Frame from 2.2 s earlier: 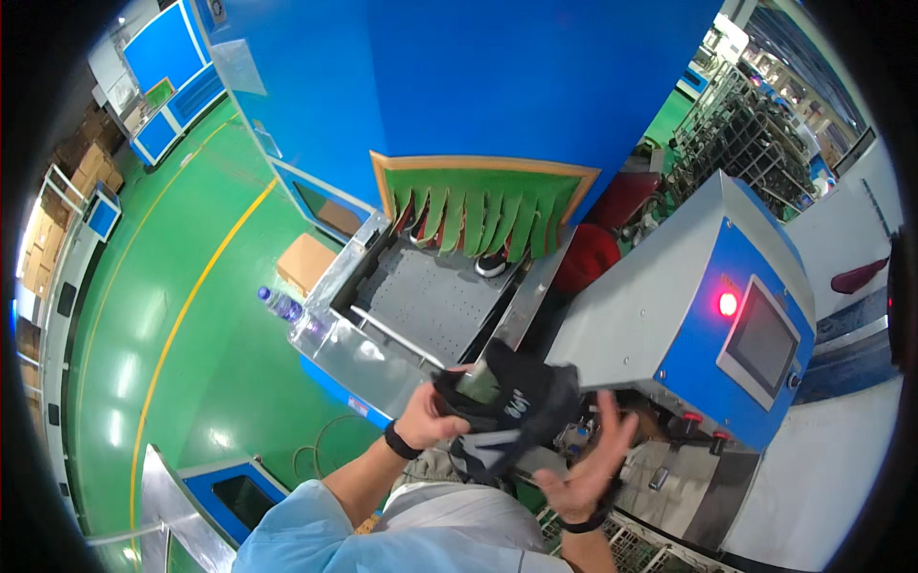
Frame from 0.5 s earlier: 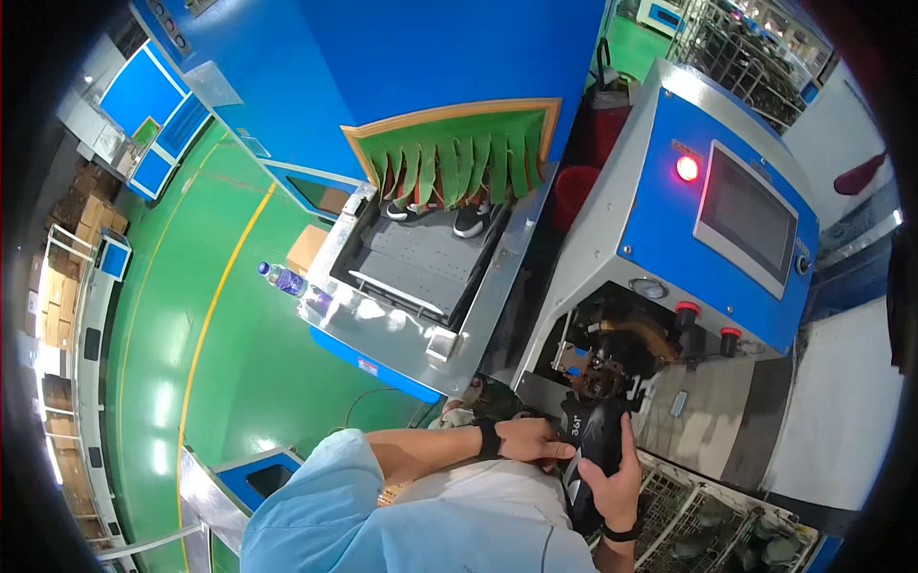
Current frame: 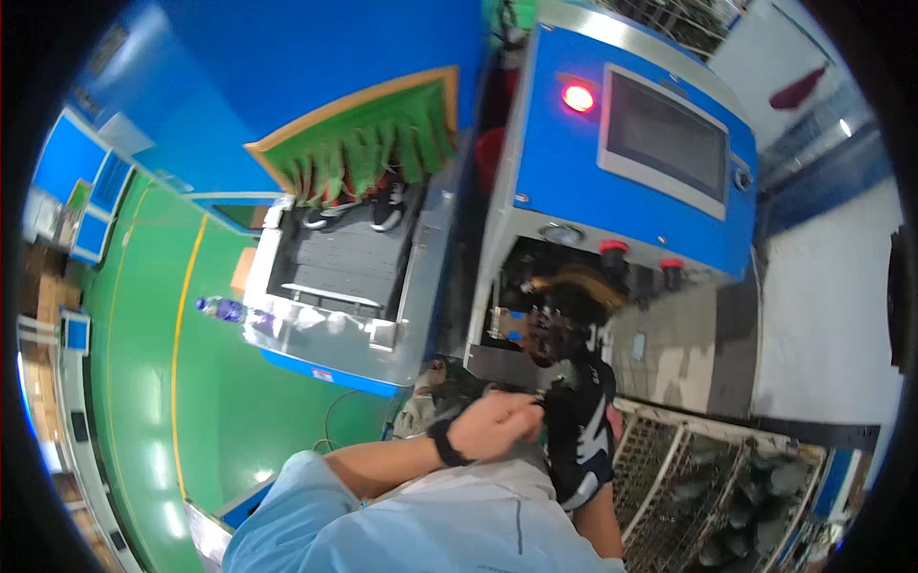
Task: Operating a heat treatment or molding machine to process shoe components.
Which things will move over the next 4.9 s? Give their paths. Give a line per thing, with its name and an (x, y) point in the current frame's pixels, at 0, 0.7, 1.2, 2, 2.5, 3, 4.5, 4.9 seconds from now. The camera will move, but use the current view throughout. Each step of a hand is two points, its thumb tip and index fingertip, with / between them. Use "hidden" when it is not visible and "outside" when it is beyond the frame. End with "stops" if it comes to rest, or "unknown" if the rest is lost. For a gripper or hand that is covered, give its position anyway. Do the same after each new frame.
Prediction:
black sneaker with white logo: (581, 433) (576, 356) (574, 342) (477, 418) (484, 397) (407, 376) (296, 321) (296, 321)
black sneaker with white logo: (328, 215) (328, 215) (328, 215) hidden hidden hidden (396, 293) (525, 422)
green plastic shoe last: (564, 375) hidden hidden (551, 347) (770, 512) hidden hidden hidden
green plastic shoe last: hidden hidden hidden hidden hidden hidden (393, 281) (486, 372)
left hand: (536, 415)/(526, 433) (480, 373)/(483, 380) (489, 363)/(493, 375) (481, 405)/(486, 404) (481, 373)/(476, 381) (350, 365)/(368, 360) (391, 326)/(384, 281) (484, 416)/(488, 403)
right hand: (606, 405)/(589, 382) (564, 333)/(594, 293) (568, 327)/(610, 296) (533, 378)/(545, 357) (736, 561)/(747, 527) (771, 519)/(768, 507) (446, 316)/(490, 244) (543, 384)/(520, 369)

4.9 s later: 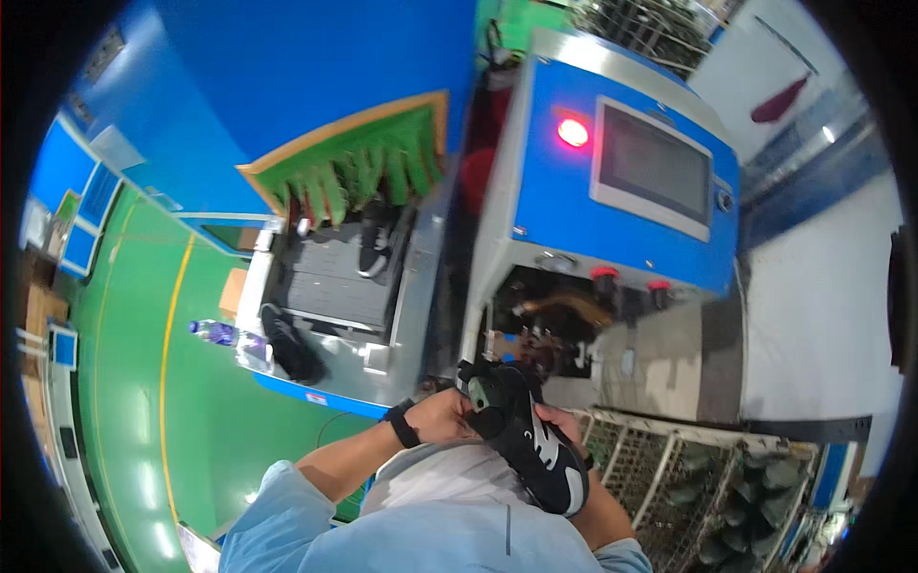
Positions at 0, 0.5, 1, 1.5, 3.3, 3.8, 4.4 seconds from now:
black sneaker with white logo: (528, 441) (594, 391) (565, 357) (575, 361) (507, 403) (497, 451) (571, 464)
green plastic shoe last: (485, 394) hidden hidden hidden (570, 359) (561, 392) (620, 466)
left hand: (486, 437)/(489, 424) (506, 402)/(500, 417) (510, 379)/(512, 389) (514, 405)/(512, 416) (577, 410)/(567, 381) (503, 433)/(503, 451) (510, 460)/(517, 435)
right hand: (542, 404)/(519, 390) (583, 382)/(616, 340) (565, 349)/(594, 308) (565, 359)/(608, 333) (525, 440)/(578, 428) (537, 468)/(564, 445) (617, 494)/(626, 471)

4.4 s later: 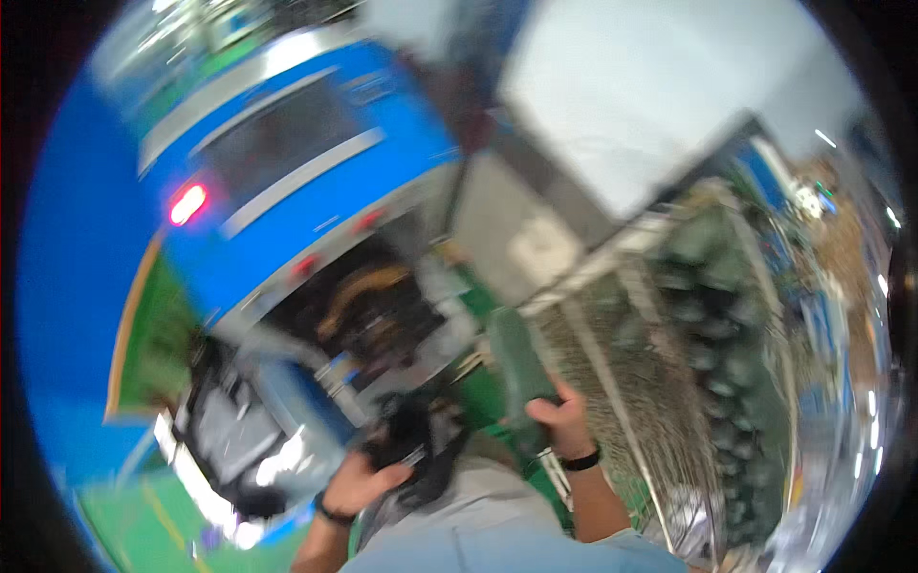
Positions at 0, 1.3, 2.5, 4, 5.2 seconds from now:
black sneaker with white logo: (255, 497) (246, 514) hidden hidden hidden
black sneaker with white logo: (419, 447) (254, 489) hidden hidden hidden
black sneaker with white logo: (223, 386) (223, 386) (223, 386) (419, 347) (416, 333)
left hand: (405, 467)/(405, 436) (284, 509)/(287, 517) (268, 439)/(250, 441) (403, 396)/(375, 394) (362, 423)/(371, 426)
right hand: (536, 404)/(533, 372) (471, 295)/(451, 298) (220, 303)/(191, 264) (421, 412)/(416, 312) (391, 347)/(372, 292)

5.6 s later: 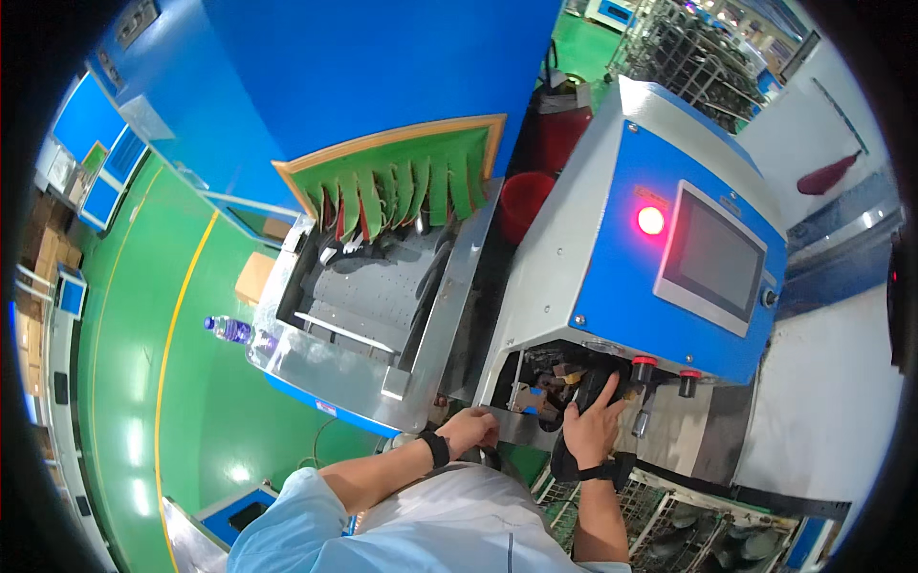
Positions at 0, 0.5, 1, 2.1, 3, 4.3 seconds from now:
black sneaker with white logo: (585, 415) (535, 481) (460, 433) (497, 500) (303, 351) (303, 351)
black sneaker with white logo: (344, 249) hidden hidden hidden (323, 252) (567, 488)
green plastic shoe last: hidden (575, 415) (571, 436) hidden hidden hidden
left hand: (496, 418)/(499, 427) (524, 446)/(521, 480) (486, 426)/(481, 435) (501, 516)/(491, 500) (344, 278)/(314, 257) (521, 540)/(519, 486)
right hand: (577, 405)/(620, 375) (520, 506)/(560, 477) (560, 466)/(579, 442) (687, 566)/(689, 551) (593, 314)/(625, 258) (594, 492)/(558, 433)

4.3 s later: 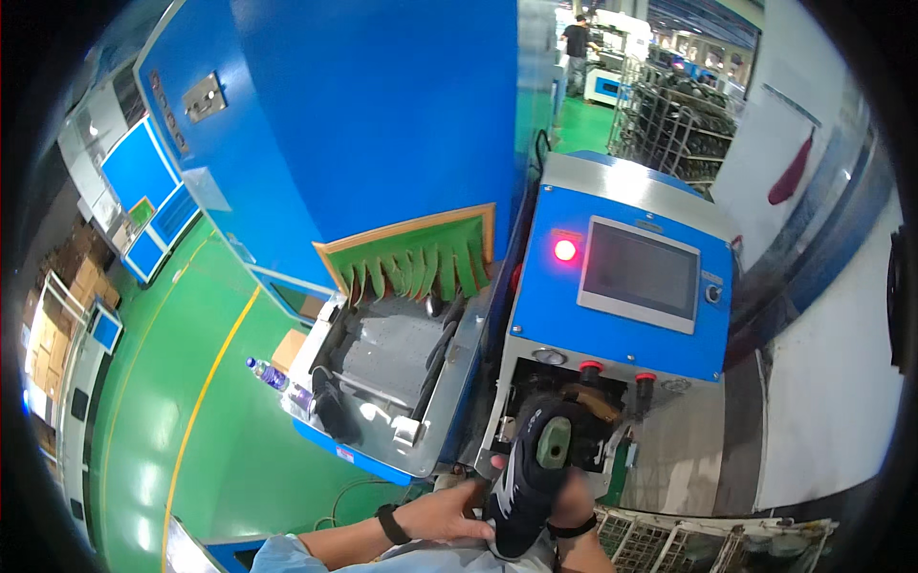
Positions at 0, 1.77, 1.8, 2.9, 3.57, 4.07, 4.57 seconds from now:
black sneaker with white logo: (528, 480) (565, 453) (568, 452) (482, 502) (533, 532) (531, 534) (471, 505)
left hand: (493, 541)/(500, 501) (515, 458)/(514, 463) (515, 457)/(514, 463) (488, 490)/(499, 498) (544, 519)/(540, 505) (540, 524)/(532, 519) (440, 490)/(445, 485)
right hand: (558, 489)/(526, 442) (566, 440)/(598, 403) (566, 439)/(598, 403) (540, 479)/(548, 472) unknown

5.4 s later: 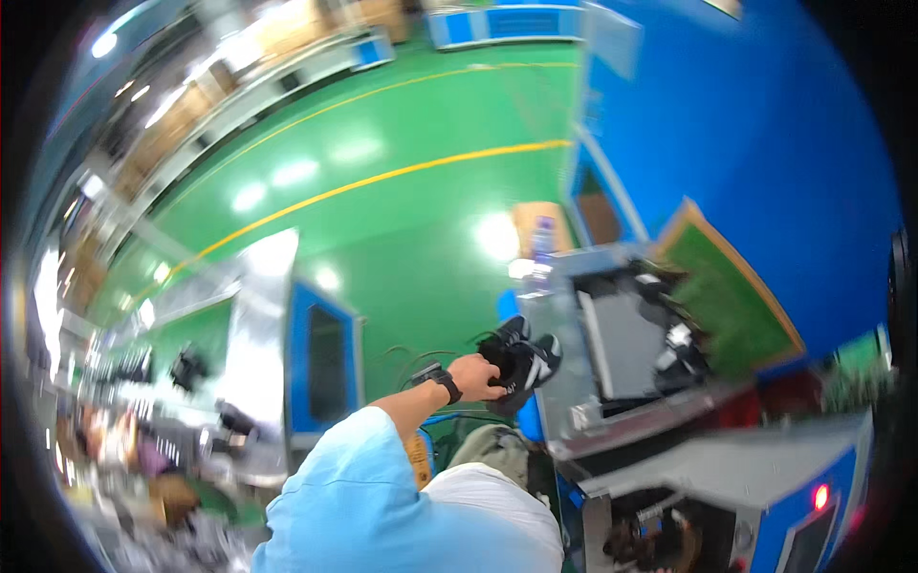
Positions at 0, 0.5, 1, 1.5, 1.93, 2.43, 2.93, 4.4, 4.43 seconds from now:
black sneaker with white logo: (502, 344) (182, 377) hidden hidden hidden hidden hidden hidden hidden
black sneaker with white logo: (528, 371) (215, 372) hidden hidden hidden hidden hidden hidden hidden
black sneaker with white logo: (680, 361) (680, 361) (680, 361) (671, 343) (704, 483) (664, 568) outside outside outside
green plastic shoe last: hidden hidden hidden hidden (698, 448) (667, 526) outside (643, 557) (643, 557)
left hand: (502, 392)/(491, 381) (200, 377)/(197, 377) (633, 379)/(623, 355) (661, 355)/(649, 346) (598, 512)/(648, 450) (637, 549)/(628, 531) (609, 569)/(592, 566) (609, 550)/(579, 570) (601, 549)/(573, 564)
right hand: outside/(669, 570) (670, 521)/(675, 514) (765, 493)/(795, 481) (757, 501)/(782, 489) (655, 503)/(731, 516) outside outside outside outside

